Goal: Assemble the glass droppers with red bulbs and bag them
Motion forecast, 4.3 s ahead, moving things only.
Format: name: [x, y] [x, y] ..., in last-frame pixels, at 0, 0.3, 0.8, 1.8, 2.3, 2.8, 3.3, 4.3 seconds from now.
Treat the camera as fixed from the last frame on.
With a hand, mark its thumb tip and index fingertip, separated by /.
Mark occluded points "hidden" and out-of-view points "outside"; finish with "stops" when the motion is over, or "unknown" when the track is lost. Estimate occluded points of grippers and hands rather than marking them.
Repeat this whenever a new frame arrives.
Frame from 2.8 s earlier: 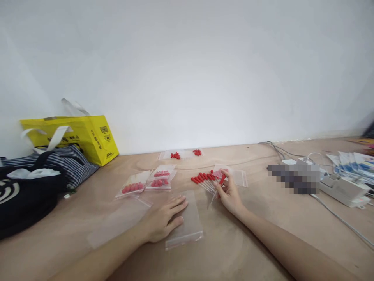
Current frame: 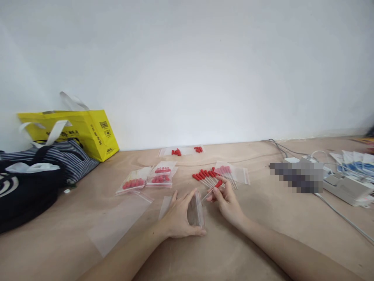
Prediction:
glass dropper with red bulb: [212, 191] [198, 205] [191, 212] [185, 212] [185, 212] [185, 212] [185, 212] [182, 209]
glass dropper with red bulb: hidden hidden hidden [210, 181] [211, 183] [215, 189] [215, 189] [197, 209]
left hand: [206, 237]/[199, 189] [199, 232]/[195, 189] [185, 226]/[191, 204] [183, 223]/[189, 207] [183, 223]/[188, 207] [183, 223]/[188, 206] stops
right hand: [214, 188]/[215, 180] [204, 203]/[203, 201] [201, 207]/[204, 201] [211, 186]/[215, 186] [214, 178]/[217, 183] [215, 179]/[217, 183] [219, 189]/[220, 195] [205, 206]/[204, 207]

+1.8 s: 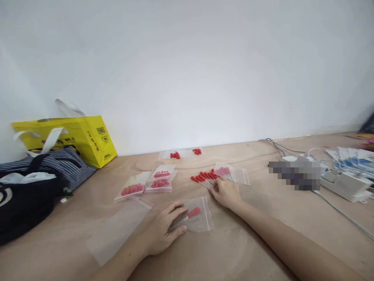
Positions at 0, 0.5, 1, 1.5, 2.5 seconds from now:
glass dropper with red bulb: [210, 183] [211, 185] [215, 192] [216, 192] [198, 213]
right hand: [211, 188]/[216, 189] [215, 180]/[217, 185] [215, 181]/[217, 185] [219, 191]/[220, 197] [206, 209]/[205, 210]

